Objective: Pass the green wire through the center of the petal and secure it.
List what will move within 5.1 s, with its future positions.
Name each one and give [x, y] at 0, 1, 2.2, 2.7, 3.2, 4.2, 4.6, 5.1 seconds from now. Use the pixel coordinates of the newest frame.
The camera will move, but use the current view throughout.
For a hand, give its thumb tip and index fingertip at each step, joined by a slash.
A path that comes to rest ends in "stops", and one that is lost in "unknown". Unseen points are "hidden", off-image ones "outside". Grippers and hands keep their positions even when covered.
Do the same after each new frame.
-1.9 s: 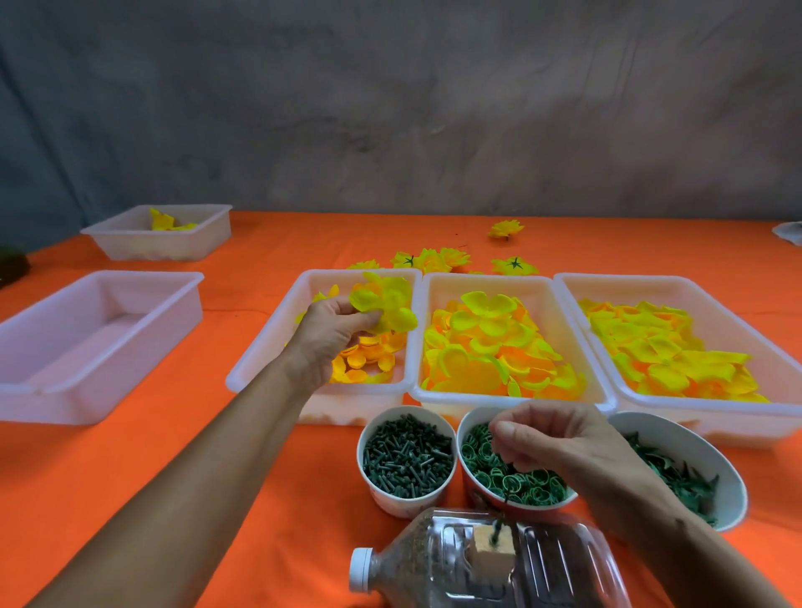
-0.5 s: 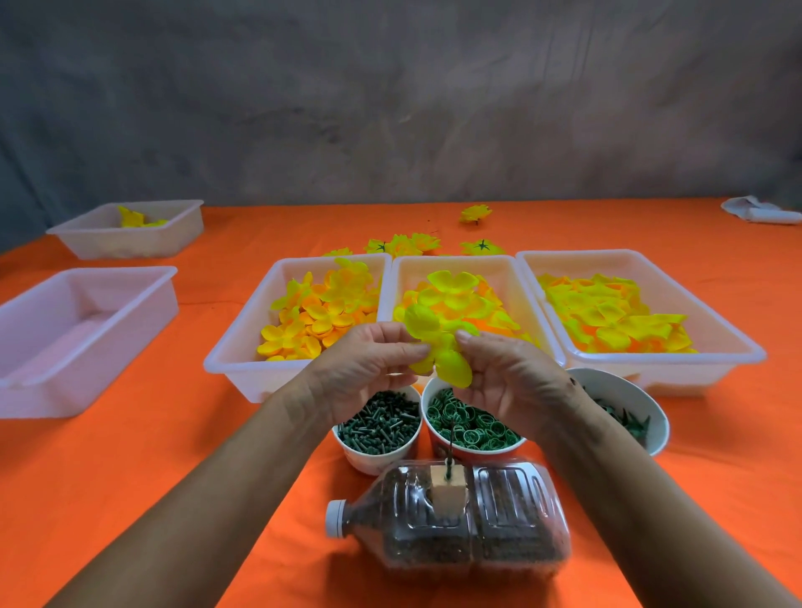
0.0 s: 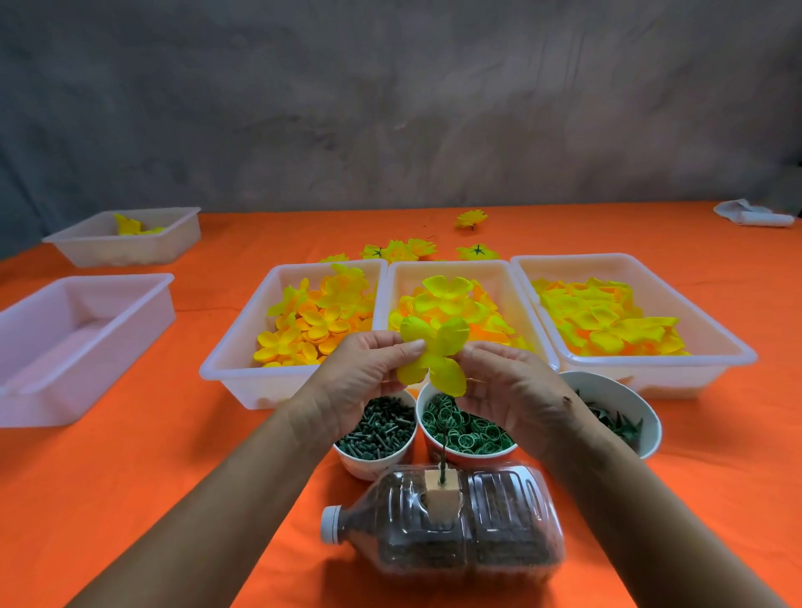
small yellow four-lobed petal: [432, 352] [449, 386] [461, 403] [446, 434] [438, 425] [432, 436] [431, 454] [441, 461]
left hand: [427, 346]/[430, 348] [435, 373]/[434, 378] [446, 453]/[434, 439] [458, 453]/[454, 450] [458, 448]/[460, 450] [469, 453]/[458, 438] [395, 419]/[411, 417] [425, 443]/[420, 431]
right hand: [453, 353]/[447, 355] [463, 389]/[448, 366] [459, 404]/[452, 399] [449, 447]/[442, 434] [448, 429]/[430, 415] [459, 430]/[443, 431] [462, 444]/[443, 443] [470, 471]/[434, 460]

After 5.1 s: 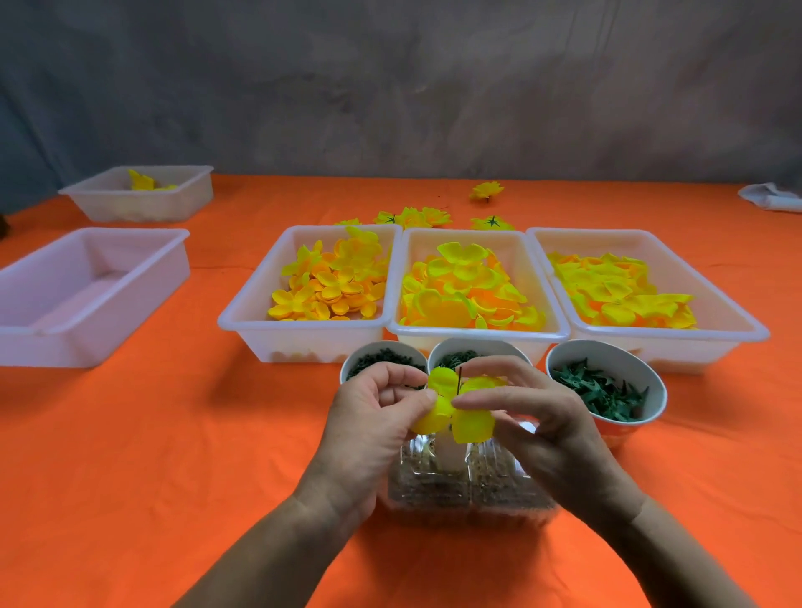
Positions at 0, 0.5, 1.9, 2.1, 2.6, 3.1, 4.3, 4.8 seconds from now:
small yellow four-lobed petal: [454, 407] [453, 409] [453, 413] [452, 413] [452, 414] [453, 417] [455, 424] [465, 424]
left hand: [438, 391]/[434, 380] [452, 386]/[440, 375] [452, 396]/[444, 379] [451, 402]/[445, 378] [449, 406]/[444, 383] [445, 405]/[436, 384] [458, 417]/[437, 369] [460, 414]/[463, 407]
right hand: [481, 419]/[448, 405] [463, 403]/[463, 384] [451, 410]/[457, 383] [451, 419]/[456, 386] [454, 408]/[456, 387] [454, 411]/[458, 386] [460, 418]/[463, 387] [509, 375]/[505, 367]

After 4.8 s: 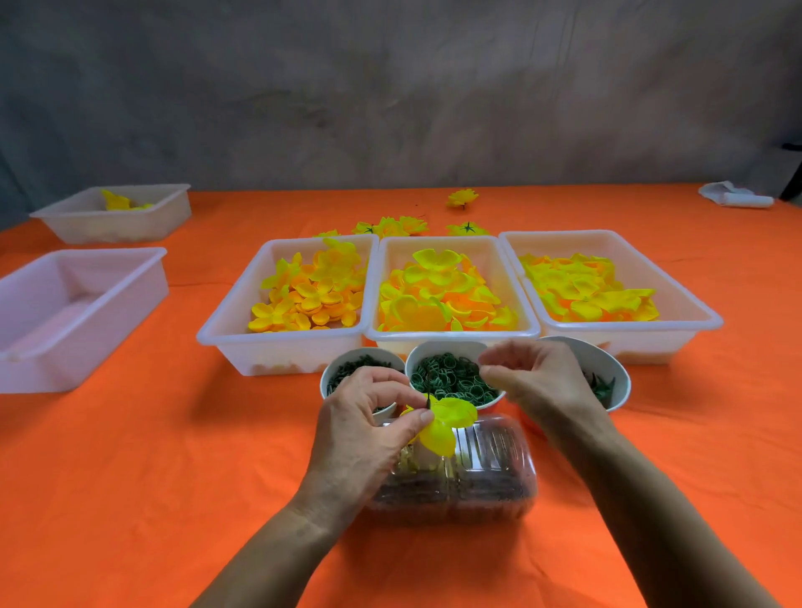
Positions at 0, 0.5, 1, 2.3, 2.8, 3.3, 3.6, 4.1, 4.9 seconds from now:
right hand: [480, 373]/[476, 365] [438, 365]/[415, 358] [441, 362]/[427, 360] [457, 355]/[446, 342] [459, 355]/[451, 346] [445, 373]/[445, 367] [432, 367]/[419, 360] [439, 358]/[437, 362] [451, 349]/[448, 336]

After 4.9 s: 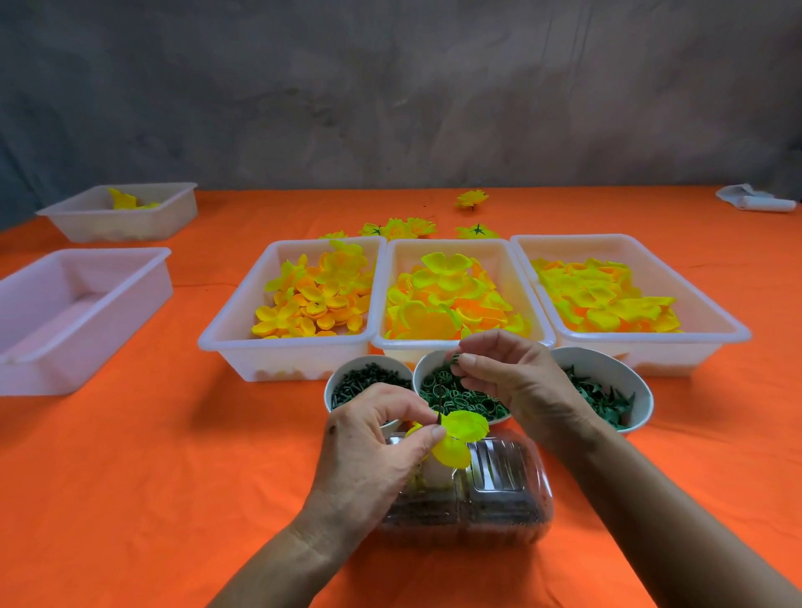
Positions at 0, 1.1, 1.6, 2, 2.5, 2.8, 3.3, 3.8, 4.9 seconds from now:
small green plastic ring: [454, 360] [452, 386] [466, 374] [456, 375] [454, 375] [441, 392] [443, 396] [442, 405] [444, 394]
left hand: [442, 429]/[440, 423] [446, 428]/[441, 413] [446, 426]/[440, 422] [444, 426]/[438, 423] [448, 427]/[444, 412] [444, 428]/[444, 422] [448, 406]/[443, 403] [440, 413]/[440, 410] [448, 415]/[444, 391]
right hand: [463, 362]/[460, 348] [451, 414]/[456, 382] [476, 395]/[470, 366] [468, 393]/[464, 364] [454, 399]/[458, 371] [434, 404]/[435, 380] [438, 413]/[442, 387] [441, 424]/[441, 388] [446, 408]/[445, 370]

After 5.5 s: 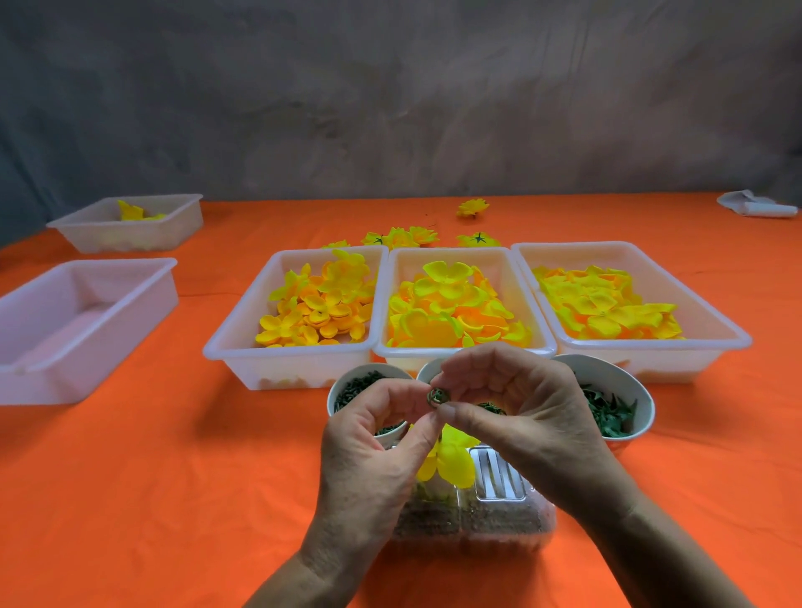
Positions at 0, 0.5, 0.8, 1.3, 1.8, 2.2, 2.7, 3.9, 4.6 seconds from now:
small green plastic ring: [437, 396] [438, 402] [440, 420] [443, 432] [442, 436] [440, 443] stops
left hand: [453, 412]/[446, 398] [445, 415]/[439, 389] [433, 417]/[443, 406] [441, 430]/[440, 425] [441, 434]/[443, 428] [444, 438]/[443, 438] [432, 438]/[436, 431] [446, 436]/[443, 426] [447, 438]/[444, 431]
right hand: [433, 413]/[436, 373] [430, 420]/[438, 387] [440, 433]/[438, 401] [440, 445]/[436, 407] [440, 432]/[439, 414] [439, 443]/[443, 434] [451, 434]/[450, 418] [439, 441]/[446, 431] [439, 442]/[446, 434]

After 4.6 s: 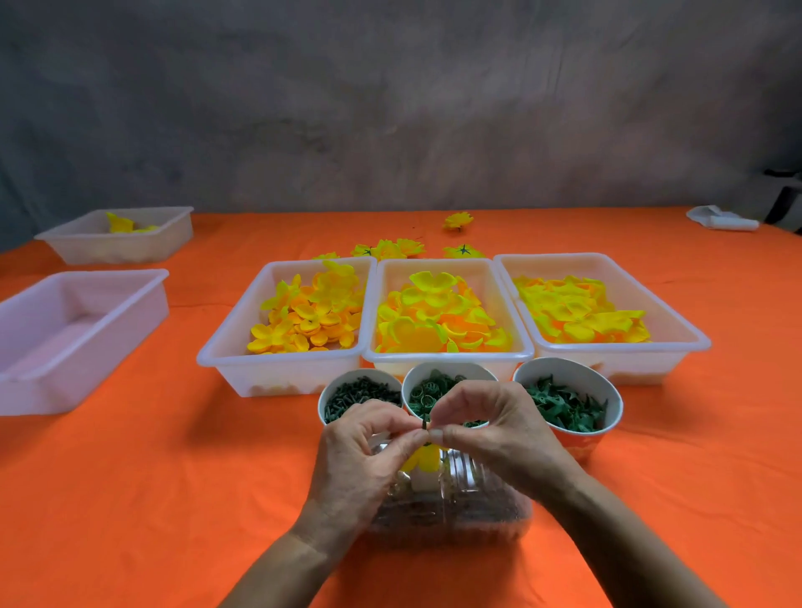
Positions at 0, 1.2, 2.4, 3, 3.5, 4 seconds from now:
large yellow four-lobed petal: [431, 290] [442, 285] [427, 317] [432, 341] [423, 366] [426, 388]
left hand: [431, 433]/[428, 426] [433, 435]/[428, 416] [429, 433]/[428, 424] [375, 357]/[383, 359] [408, 369]/[399, 350] [415, 390]/[401, 357]
right hand: [424, 437]/[430, 429] [462, 279]/[463, 269] [434, 327]/[451, 319] [443, 341]/[444, 334] [446, 380]/[436, 345] [452, 390]/[446, 346]

